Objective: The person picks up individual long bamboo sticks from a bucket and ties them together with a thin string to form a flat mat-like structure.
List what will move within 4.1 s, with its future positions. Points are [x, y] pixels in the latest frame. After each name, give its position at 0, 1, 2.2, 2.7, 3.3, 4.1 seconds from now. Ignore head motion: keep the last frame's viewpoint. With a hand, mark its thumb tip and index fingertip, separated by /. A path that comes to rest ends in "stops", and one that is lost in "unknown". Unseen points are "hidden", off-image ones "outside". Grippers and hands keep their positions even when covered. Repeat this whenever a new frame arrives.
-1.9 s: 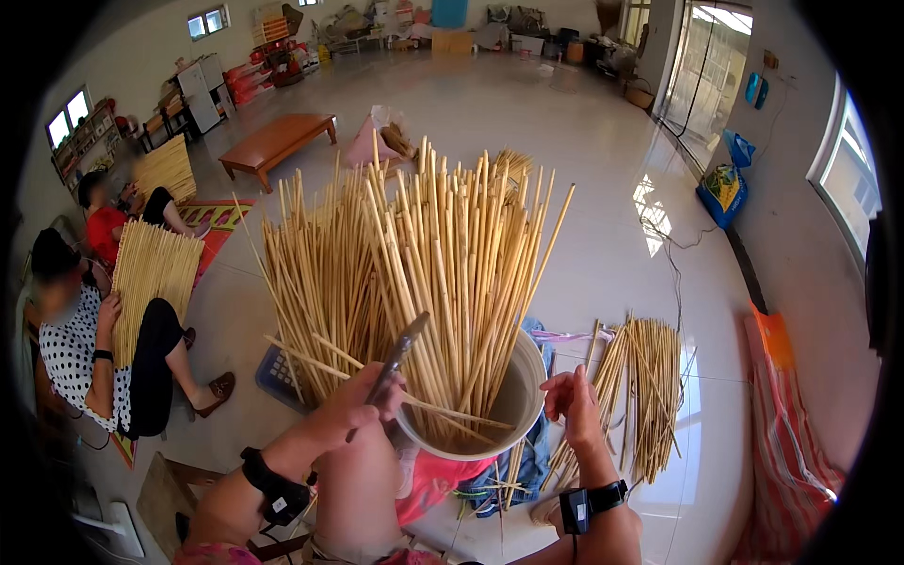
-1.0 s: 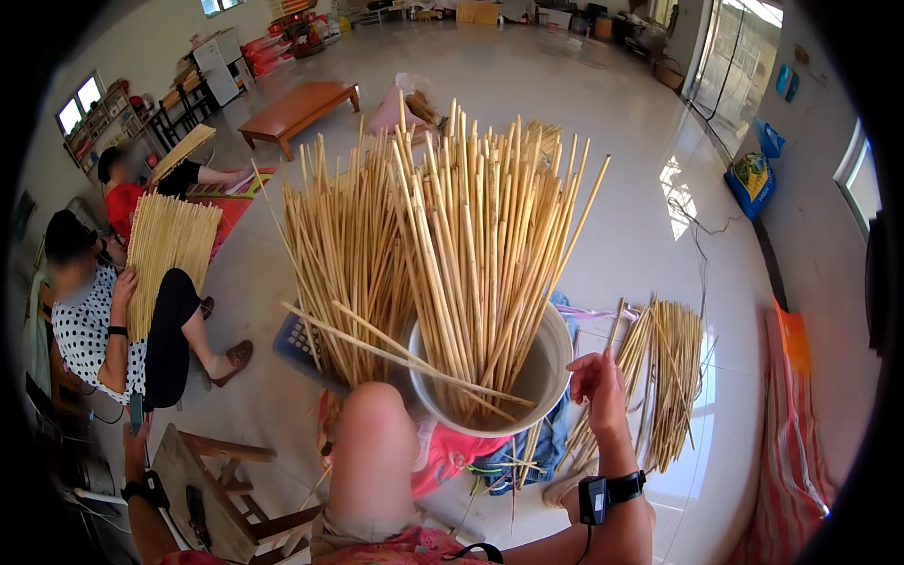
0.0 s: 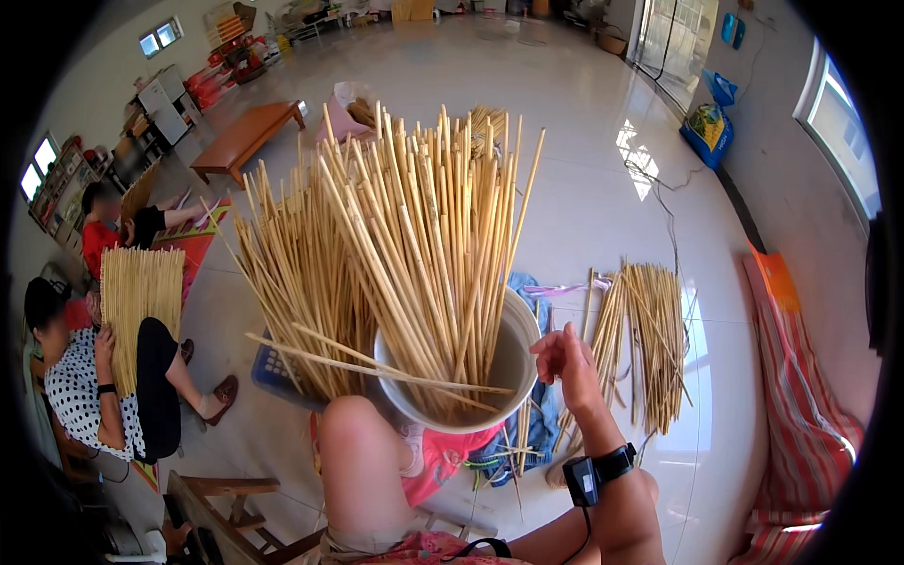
left hand: [169, 505]/[164, 506] [149, 462]/[142, 459] [503, 302]/[500, 264] [508, 338]/[494, 333] [507, 340]/[492, 340] [506, 368]/[501, 356]
right hand: [574, 323]/[537, 352] [576, 317]/[539, 346] [545, 328]/[541, 325] [556, 330]/[555, 328] [545, 336]/[543, 338] [552, 340]/[553, 335]

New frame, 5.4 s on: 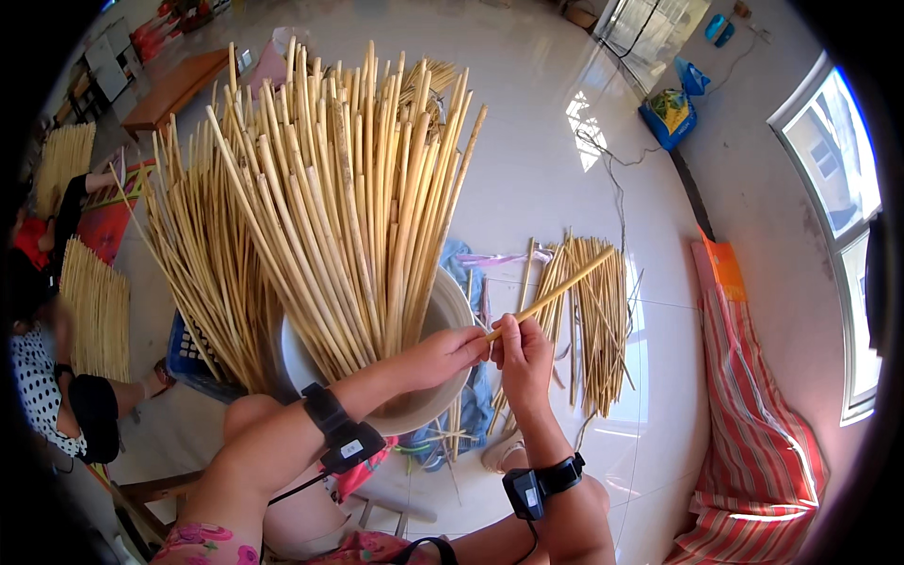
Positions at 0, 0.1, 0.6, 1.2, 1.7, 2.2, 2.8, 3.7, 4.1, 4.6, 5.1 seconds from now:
long bamboo stick: [537, 307] [549, 311] [571, 336] [573, 313] [552, 320] [515, 326] [578, 307] [560, 318] [503, 327] [529, 310] [503, 148]
left hand: [485, 344]/[484, 361] [484, 347]/[478, 359] [445, 359]/[442, 363] [487, 346]/[480, 352] [435, 337]/[432, 338] [445, 345]/[448, 347] [463, 357]/[458, 356] [432, 363]/[430, 348] [440, 371]/[448, 351] [490, 343]/[491, 340] [456, 316]/[452, 310]
right hand: [508, 316]/[495, 327] [541, 309]/[527, 321] [644, 313]/[623, 318] [571, 314]/[549, 315] [530, 327]/[525, 321] [496, 338]/[489, 334] [577, 304]/[561, 306] [548, 319]/[538, 319] [491, 345]/[491, 332] [502, 329]/[498, 319] [532, 317]/[523, 310]

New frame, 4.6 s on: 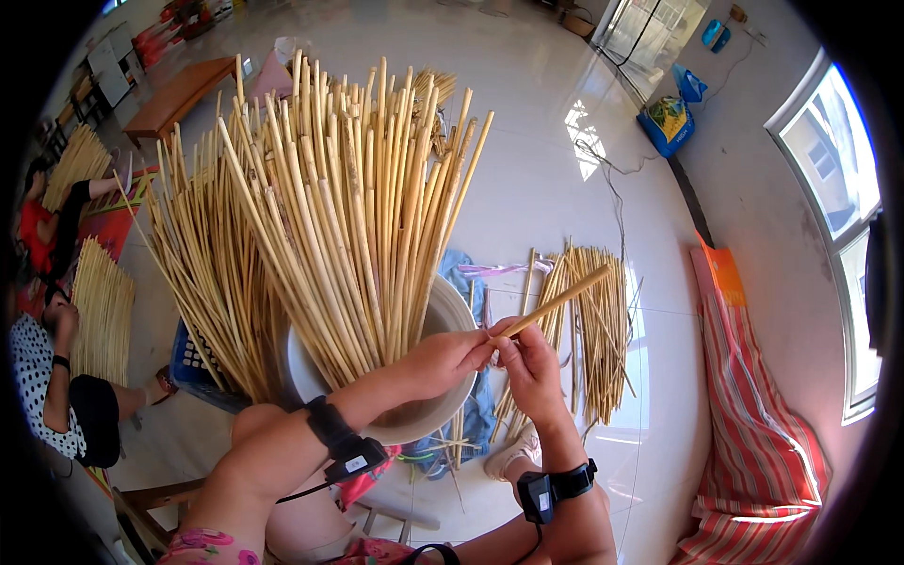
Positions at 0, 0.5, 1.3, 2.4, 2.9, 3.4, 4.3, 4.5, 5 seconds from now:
long bamboo stick: [528, 319] [501, 161] [426, 276] [500, 350] [555, 316] [589, 333] [579, 337] [584, 332] [594, 335]
left hand: [490, 352]/[492, 349] [456, 326]/[452, 320] [411, 262]/[430, 262] [425, 368]/[429, 363] [489, 358]/[482, 372] [457, 373]/[449, 375] [454, 363]/[455, 372] [465, 363]/[461, 369] [480, 360]/[467, 364]
right hand: [502, 338]/[498, 329] [531, 326]/[522, 319] [586, 326]/[568, 327] [480, 358]/[480, 354] [537, 324]/[528, 327] [628, 316]/[607, 325] [618, 319]/[600, 329] [608, 318]/[592, 328] [609, 325]/[589, 334]

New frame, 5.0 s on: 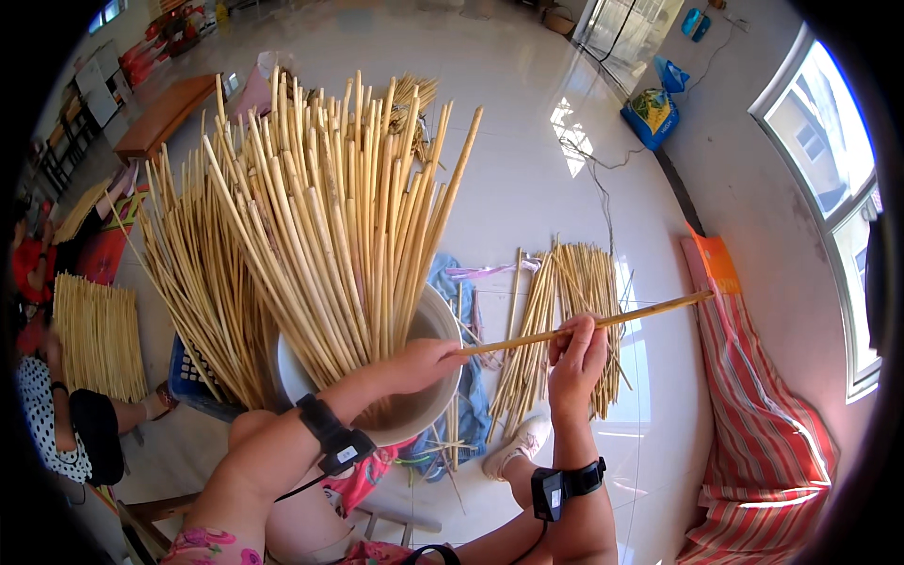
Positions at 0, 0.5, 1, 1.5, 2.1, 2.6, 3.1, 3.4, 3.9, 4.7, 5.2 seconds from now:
long bamboo stick: [576, 329] [521, 336] [513, 322] [564, 316] [540, 308] [572, 330] [487, 337] [529, 310] [570, 318] [567, 310] [306, 124]
left hand: [465, 360]/[453, 365] [414, 353]/[407, 337] [450, 340]/[455, 350] [467, 370]/[458, 383] [475, 355]/[468, 372] [425, 365]/[426, 347] [425, 367]/[432, 360] [458, 353]/[464, 353] [460, 376]/[452, 378] [467, 376]/[466, 358] [349, 245]/[354, 250]
right hand: [589, 318]/[570, 328] [490, 345]/[492, 340] [493, 340]/[489, 330] [573, 306]/[557, 312] [533, 311]/[519, 318] [608, 314]/[591, 316] [475, 352]/[469, 343] [509, 325]/[503, 311] [588, 304]/[570, 309] [551, 311]/[542, 314] [579, 303]/[552, 299]

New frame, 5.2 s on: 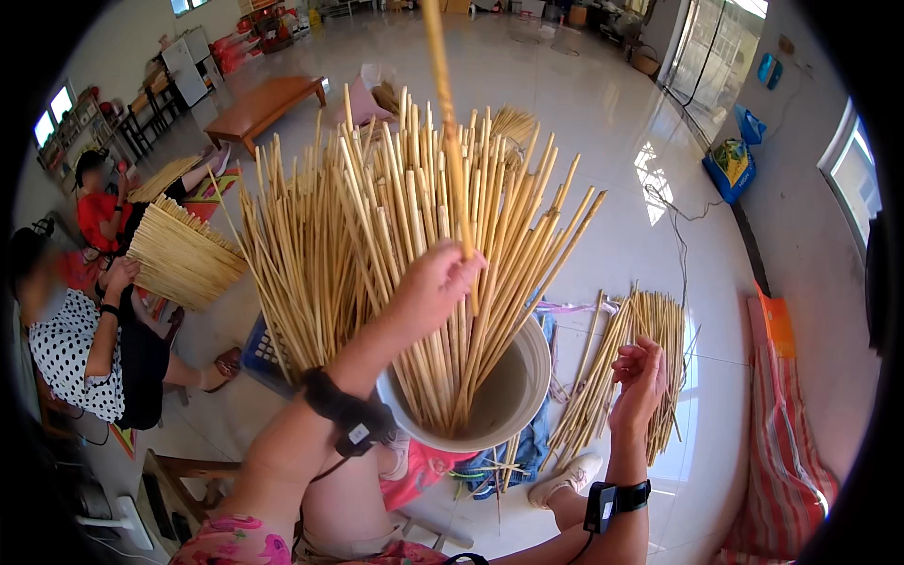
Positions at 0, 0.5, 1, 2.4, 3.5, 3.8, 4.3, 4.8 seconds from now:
long bamboo stick: [452, 148] [283, 213] hidden hidden hidden hidden hidden hidden
long bamboo stick: hidden hidden hidden [544, 273] [591, 370] [616, 352] [675, 371] [673, 356]
left hand: [480, 264]/[480, 269] [308, 272]/[305, 277] [317, 329]/[317, 332] [509, 365]/[507, 350] [497, 387]/[503, 375] [542, 378]/[538, 386] [535, 393]/[529, 395] [567, 394]/[555, 403]
right hand: [660, 347]/[638, 340] [651, 347]/[630, 343] [647, 348]/[623, 346] [614, 351]/[589, 355] [560, 379]/[560, 373] [578, 368]/[577, 364] [709, 357]/[690, 367] [655, 353]/[646, 364]

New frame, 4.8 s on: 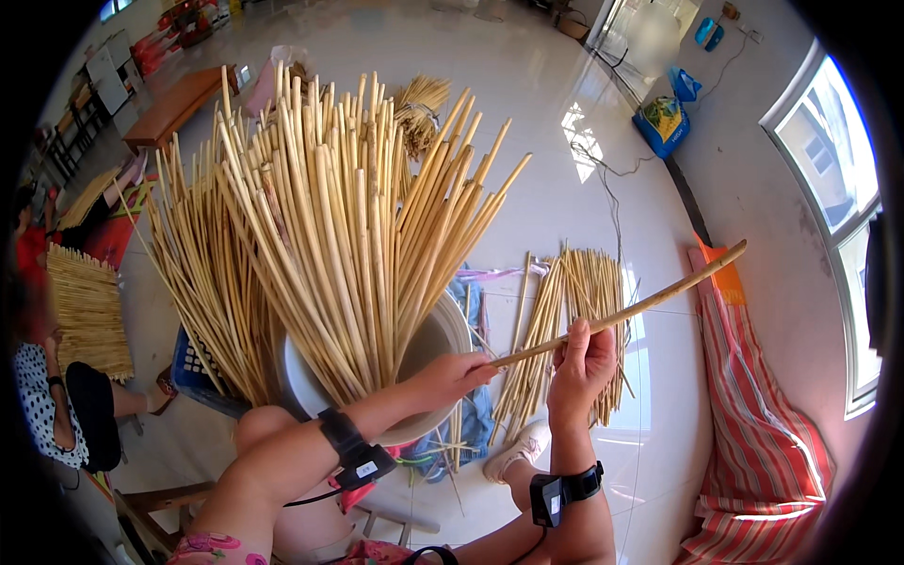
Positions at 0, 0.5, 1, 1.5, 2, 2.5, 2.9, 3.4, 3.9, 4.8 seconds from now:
long bamboo stick: [607, 321] [601, 317] [576, 320] [571, 324] [538, 310] [610, 323] [596, 316] [584, 334] [588, 331] [602, 323]
left hand: [493, 371]/[483, 381] [488, 368]/[499, 367] [451, 328]/[458, 339] [421, 352]/[421, 350] [450, 350]/[454, 359] [463, 383]/[471, 390] [466, 367]/[446, 390] [428, 375]/[449, 371] [440, 362]/[434, 373] [440, 336]/[439, 337]
right hand: [584, 321]/[576, 333] [589, 314]/[582, 322] [552, 324]/[551, 322] [508, 341]/[513, 335] [490, 341]/[492, 335] [626, 311]/[612, 313] [601, 310]/[588, 314] [633, 315]/[618, 318] [624, 319]/[608, 323] [602, 322]/[591, 324]

